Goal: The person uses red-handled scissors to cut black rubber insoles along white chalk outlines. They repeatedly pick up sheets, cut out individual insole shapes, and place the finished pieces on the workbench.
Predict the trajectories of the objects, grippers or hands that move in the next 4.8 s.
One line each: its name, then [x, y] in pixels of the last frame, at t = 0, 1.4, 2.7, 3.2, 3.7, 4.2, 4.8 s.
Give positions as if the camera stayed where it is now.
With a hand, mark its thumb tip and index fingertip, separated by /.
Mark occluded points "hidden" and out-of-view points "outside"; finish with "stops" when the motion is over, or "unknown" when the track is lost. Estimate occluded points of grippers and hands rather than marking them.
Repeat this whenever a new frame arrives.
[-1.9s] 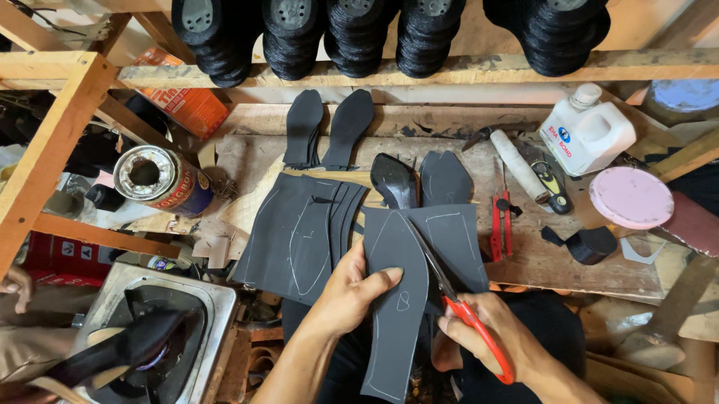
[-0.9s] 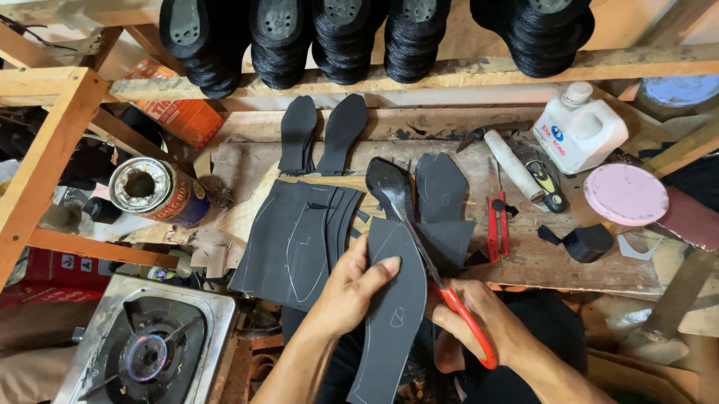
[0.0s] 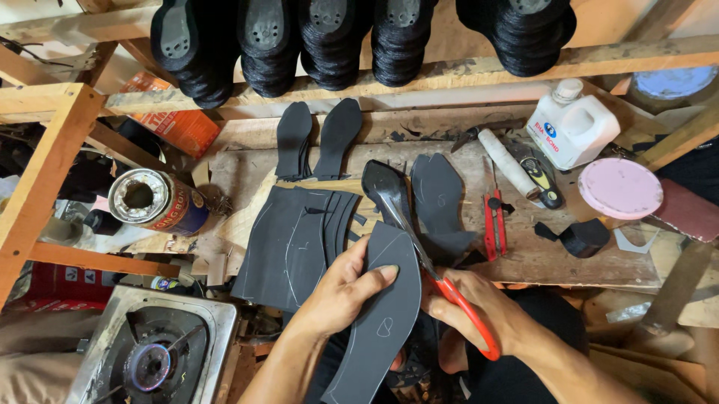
red-handled scissors: [440, 282] [443, 265] [460, 268] [466, 271] [471, 279] [458, 266] [465, 268]
black rubber insole piece with chalk outline: [381, 318] [340, 243] [337, 205] [339, 195] [341, 196] [349, 191] [351, 187]
left hand: [392, 272]/[402, 240] [396, 233]/[387, 216] [392, 222]/[389, 205] [393, 221]/[391, 200] [393, 225]/[392, 207] [405, 232]/[407, 211] [400, 235]/[401, 209]
right hand: [433, 303]/[421, 294] [427, 285]/[430, 293] [458, 297]/[463, 295] [461, 297]/[474, 299] [464, 303]/[470, 305] [445, 288]/[458, 297] [457, 290]/[485, 297]

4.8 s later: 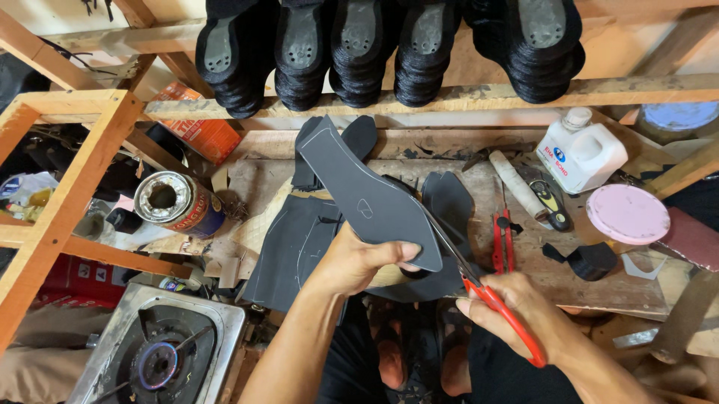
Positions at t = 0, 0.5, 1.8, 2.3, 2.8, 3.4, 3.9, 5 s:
red-handled scissors: [474, 285] [459, 280] [471, 311] [468, 315] [469, 326] [487, 349] [496, 393] [470, 304]
black rubber insole piece with chalk outline: [368, 200] [376, 210] [393, 258] [407, 276] [410, 285] [431, 313] [432, 316] [423, 312]
left hand: [413, 249]/[414, 224] [407, 235]/[400, 212] [410, 279]/[395, 222] [409, 275]/[398, 220] [403, 267]/[395, 222] [423, 285]/[413, 242] [411, 267]/[401, 225] [384, 263]/[405, 274]
right hand: [466, 306]/[493, 315] [444, 295]/[456, 303] [464, 336]/[489, 340] [461, 338]/[472, 334] [460, 345]/[459, 340] [445, 348]/[440, 342] [440, 352]/[442, 358] [458, 320]/[446, 330]

